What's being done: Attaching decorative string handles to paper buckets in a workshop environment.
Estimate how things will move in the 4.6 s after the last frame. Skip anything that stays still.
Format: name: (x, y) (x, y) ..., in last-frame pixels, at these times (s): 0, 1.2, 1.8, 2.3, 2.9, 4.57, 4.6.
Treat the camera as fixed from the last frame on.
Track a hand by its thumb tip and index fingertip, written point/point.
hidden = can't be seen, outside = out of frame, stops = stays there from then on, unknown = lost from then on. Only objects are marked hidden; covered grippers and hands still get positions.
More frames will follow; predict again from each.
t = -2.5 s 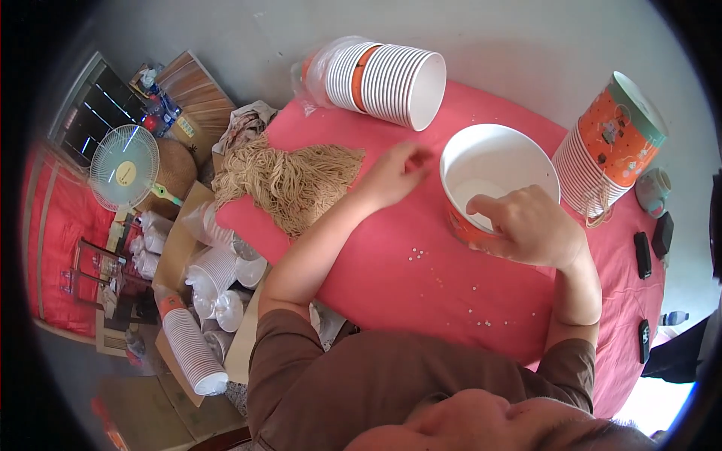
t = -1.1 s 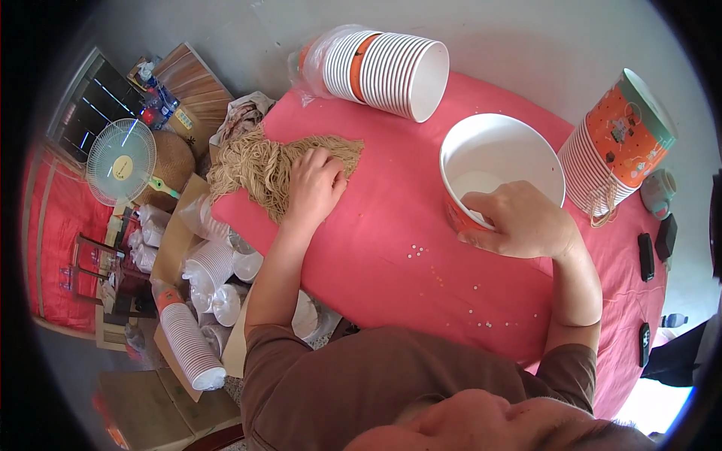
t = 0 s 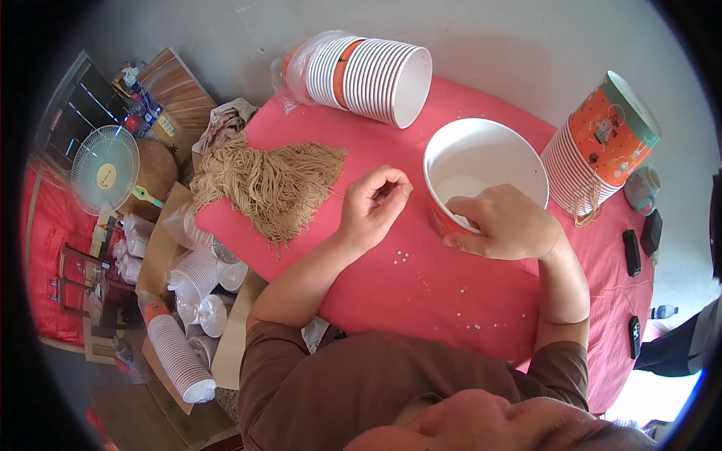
orange paper bucket with white interior: (483, 178) (475, 154) (476, 153) (469, 159) (474, 157) stops
piece of tan string: (389, 189) (429, 203) (428, 201) (418, 178) (429, 170) (460, 218) (461, 218)
left hand: (408, 188)/(407, 190) (423, 203)/(430, 206) (426, 206)/(427, 205) (421, 182)/(417, 182) (428, 176)/(423, 176) (383, 169)/(393, 183) (380, 168)/(391, 183)
right hand: (451, 242)/(464, 220) (447, 208)/(443, 191) (446, 210)/(440, 192) (461, 174)/(460, 162) (451, 168)/(444, 162) (470, 217)/(475, 190) (468, 216)/(474, 188)

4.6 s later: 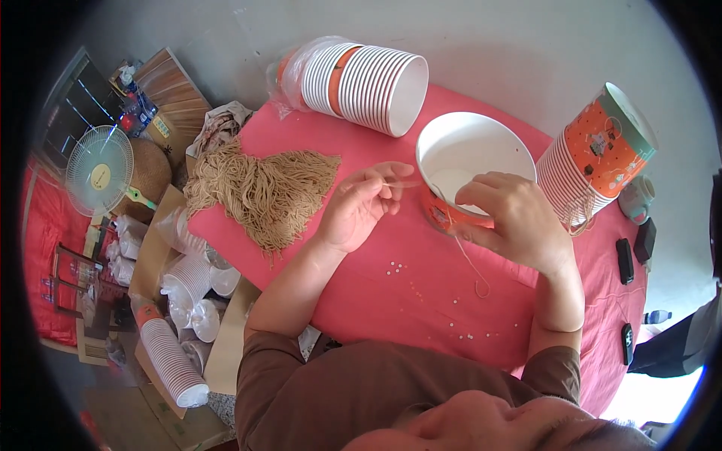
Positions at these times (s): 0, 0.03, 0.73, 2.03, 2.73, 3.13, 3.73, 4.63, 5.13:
piece of tan string: (453, 231) (454, 231) (450, 231) (482, 176) (474, 201) (474, 194) (475, 179) (477, 157) (447, 177)
left hand: (376, 181)/(387, 196) (373, 180)/(384, 195) (349, 174)/(380, 171) (432, 158)/(442, 151) (416, 156)/(421, 157) (443, 187)/(444, 185) (444, 190)/(443, 189) (440, 191)/(440, 189) (429, 176)/(433, 176)
right hand: (463, 230)/(469, 203) (462, 229)/(468, 201) (450, 215)/(442, 203) (508, 167)/(506, 153) (495, 217)/(492, 201) (496, 207)/(495, 192) (499, 192)/(497, 178) (491, 171)/(490, 159) (459, 186)/(462, 178)

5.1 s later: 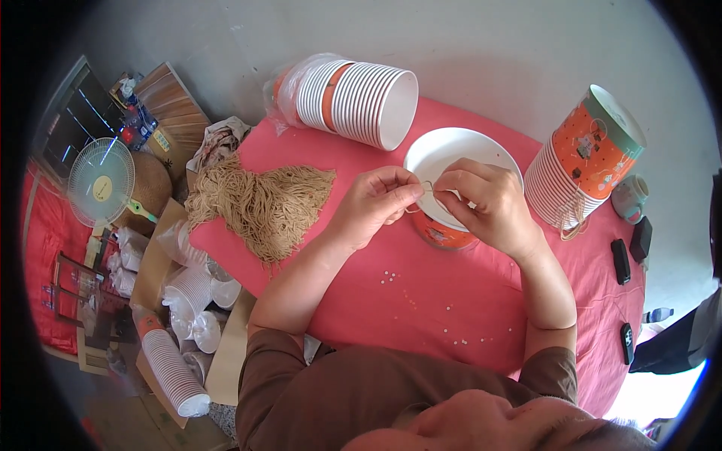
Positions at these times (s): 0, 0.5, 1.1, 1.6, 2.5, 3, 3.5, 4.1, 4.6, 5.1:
piece of tan string: (432, 188) (442, 197) (440, 225) (433, 226) (436, 226) (437, 224) (443, 226) (444, 225) (432, 193) (432, 190)
left hand: (415, 188)/(420, 188) (413, 194)/(417, 189) (419, 202)/(424, 197) (425, 208)/(426, 198) (426, 210)/(424, 202) (413, 196)/(415, 192) (410, 193)/(416, 194) (416, 198)/(420, 189) (420, 198)/(419, 189) (411, 189)/(410, 185)
right hand: (443, 196)/(446, 188) (452, 189)/(454, 182) (436, 202)/(442, 193) (437, 202)/(439, 196) (437, 202)/(437, 208) (426, 211)/(432, 197) (434, 203)/(434, 194) (435, 196)/(438, 190) (436, 203)/(446, 197) (445, 205)/(453, 195)

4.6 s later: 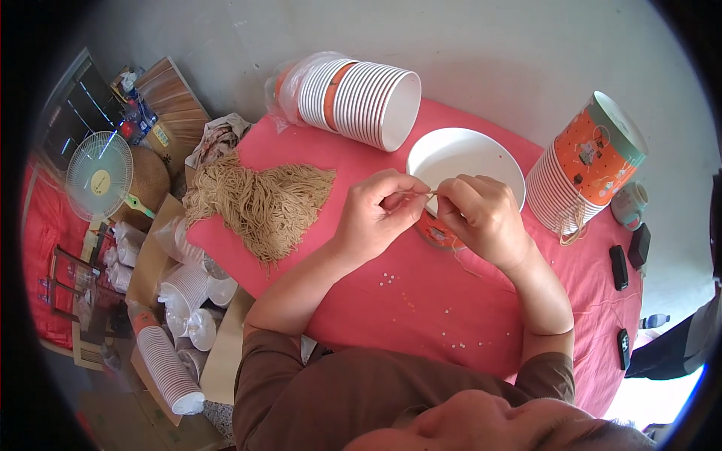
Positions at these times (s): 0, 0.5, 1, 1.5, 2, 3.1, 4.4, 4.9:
orange paper bucket with white interior: (463, 185) (463, 185) (463, 185) (463, 185) (454, 191) (455, 191) (428, 186) (428, 184)
piece of tan string: (435, 195) (435, 192) (435, 199) (430, 200) (481, 174) (491, 184) (460, 194) (468, 173)
left hand: (423, 200)/(422, 191) (414, 191)/(413, 187) (423, 199)/(422, 190) (418, 203)/(415, 197) (416, 206)/(413, 202) (414, 208)/(413, 201) (365, 147)/(364, 132) (424, 217)/(446, 221)
right hand: (440, 206)/(450, 200) (448, 207)/(457, 198) (449, 214)/(448, 201) (448, 220)/(443, 195) (499, 181)/(501, 169) (511, 186)/(517, 178) (506, 228)/(500, 194) (496, 187)/(491, 166)

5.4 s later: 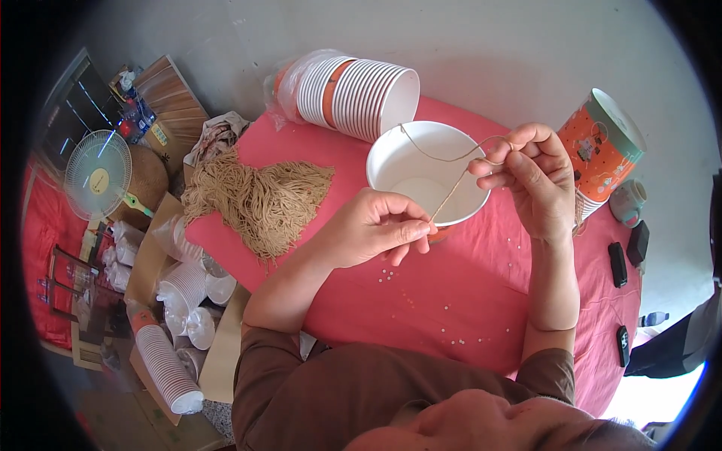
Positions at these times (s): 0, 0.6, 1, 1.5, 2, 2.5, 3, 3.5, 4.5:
orange paper bucket with white interior: (426, 179) (426, 179) (427, 176) (450, 169) (474, 162) (474, 162) (472, 163) (465, 182) (460, 183)
piece of tan string: (479, 147) (413, 178) (441, 197) (438, 172) (465, 157) (464, 155) (465, 155) (473, 173) (455, 201)
left hand: (428, 228)/(435, 234) (425, 218)/(427, 216) (427, 221)/(428, 208) (426, 221)/(416, 206) (415, 218)/(419, 206) (416, 216)/(421, 205) (418, 217)/(420, 203) (418, 203)/(422, 178) (386, 161)/(394, 159)
right hand: (516, 150)/(509, 135) (443, 228)/(433, 196) (470, 194)/(464, 188) (474, 201)/(473, 197) (474, 214)/(474, 211) (472, 218)/(473, 216) (462, 222)/(462, 220) (450, 227)/(443, 215) (476, 198)/(468, 185)

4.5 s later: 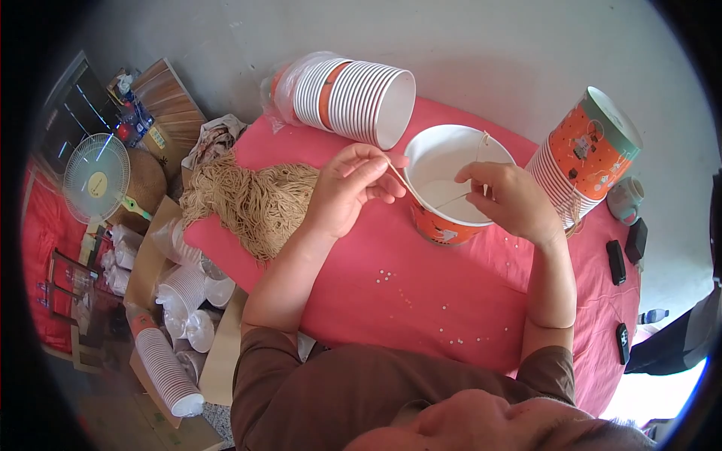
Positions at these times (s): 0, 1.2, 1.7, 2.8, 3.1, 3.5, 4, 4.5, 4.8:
piece of tan string: (451, 201) (435, 194) (431, 193) (431, 196) (429, 193) (428, 199) stops
left hand: (381, 162)/(389, 160) (416, 192)/(418, 196) (417, 194)/(422, 197) (415, 200)/(420, 200) (415, 197)/(420, 197) (416, 201)/(421, 198) (421, 210)/(420, 203) stops
right hand: (472, 197)/(464, 184) (448, 189)/(446, 176) (444, 200)/(443, 192) (450, 205)/(448, 195) (445, 203)/(444, 190) (441, 203)/(440, 192) (435, 208)/(437, 199) (435, 204)/(437, 209) (433, 206)/(439, 214)

